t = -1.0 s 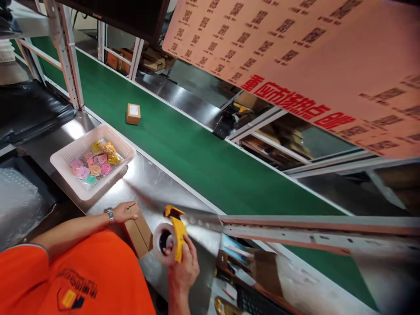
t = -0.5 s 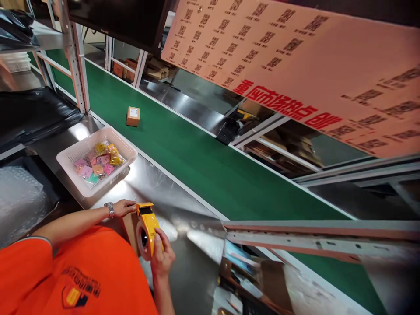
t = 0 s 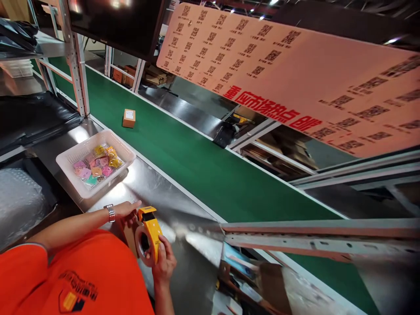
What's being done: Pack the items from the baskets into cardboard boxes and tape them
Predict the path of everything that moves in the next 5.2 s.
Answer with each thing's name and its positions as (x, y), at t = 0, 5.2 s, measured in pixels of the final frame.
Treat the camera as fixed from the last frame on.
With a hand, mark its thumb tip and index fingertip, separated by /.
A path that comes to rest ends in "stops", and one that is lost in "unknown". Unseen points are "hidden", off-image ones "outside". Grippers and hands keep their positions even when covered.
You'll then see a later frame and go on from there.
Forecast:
small brown cardboard box: (131, 233) (130, 218)
yellow tape dispenser with tape roll: (148, 237) (165, 244)
bunch of pink and yellow packets: (100, 160) (139, 210)
left hand: (143, 201)/(137, 216) (132, 214)/(136, 210)
right hand: (161, 241)/(155, 236) (145, 214)/(144, 215)

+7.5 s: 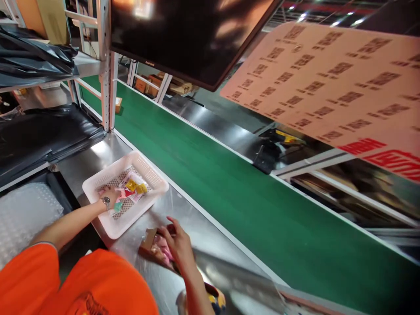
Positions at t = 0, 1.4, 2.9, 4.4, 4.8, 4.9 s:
small brown cardboard box: (156, 249) (165, 255) (165, 255) (167, 259) stops
bunch of green, pink and yellow packets: (123, 194) (173, 251) (168, 252) hidden (161, 256) hidden
left hand: (113, 206)/(117, 195) (161, 250)/(170, 245) unknown
right hand: (163, 226)/(164, 217) (178, 254)/(180, 241) (168, 256)/(165, 260) (161, 264)/(160, 263) (160, 259)/(159, 255) unknown

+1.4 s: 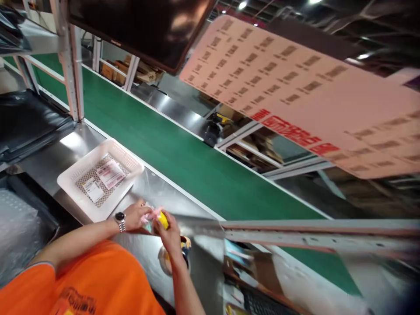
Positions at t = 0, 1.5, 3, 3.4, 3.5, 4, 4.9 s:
bunch of green, pink and yellow packets: (154, 219) (149, 222) hidden (145, 227) hidden hidden hidden
right hand: (158, 220)/(158, 210) (150, 225)/(148, 229) (145, 233)/(144, 233) (144, 230)/(143, 227) unknown

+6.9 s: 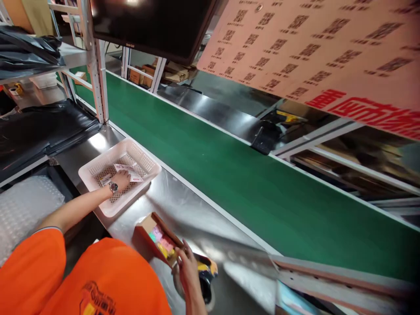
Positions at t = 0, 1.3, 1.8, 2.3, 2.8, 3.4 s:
bunch of green, pink and yellow packets: hidden (157, 232) (151, 231) (152, 235) (151, 238) hidden
flat pink and white printed packet: (128, 172) (172, 244) (166, 237) (156, 228) (155, 230) (158, 238)
left hand: (128, 180)/(131, 179) (155, 230)/(149, 225) (148, 225)/(144, 228) (147, 221)/(144, 226) (150, 228)/(152, 218) (152, 245)/(154, 232)

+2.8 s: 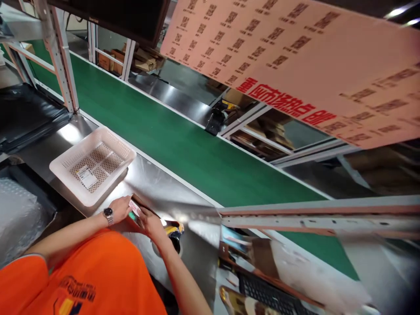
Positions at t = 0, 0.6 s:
left hand: (131, 207)/(133, 199) (134, 221)/(135, 210)

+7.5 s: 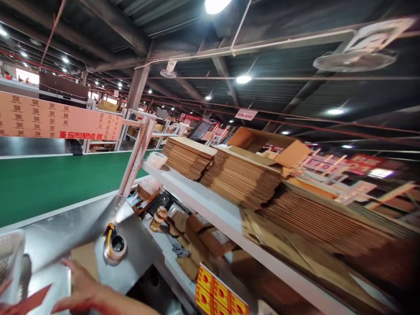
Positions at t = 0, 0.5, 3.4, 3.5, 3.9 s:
white shipping label: hidden (109, 265) hidden hidden (85, 271)
right hand: outside/(59, 268) (118, 266)/(109, 277) unknown

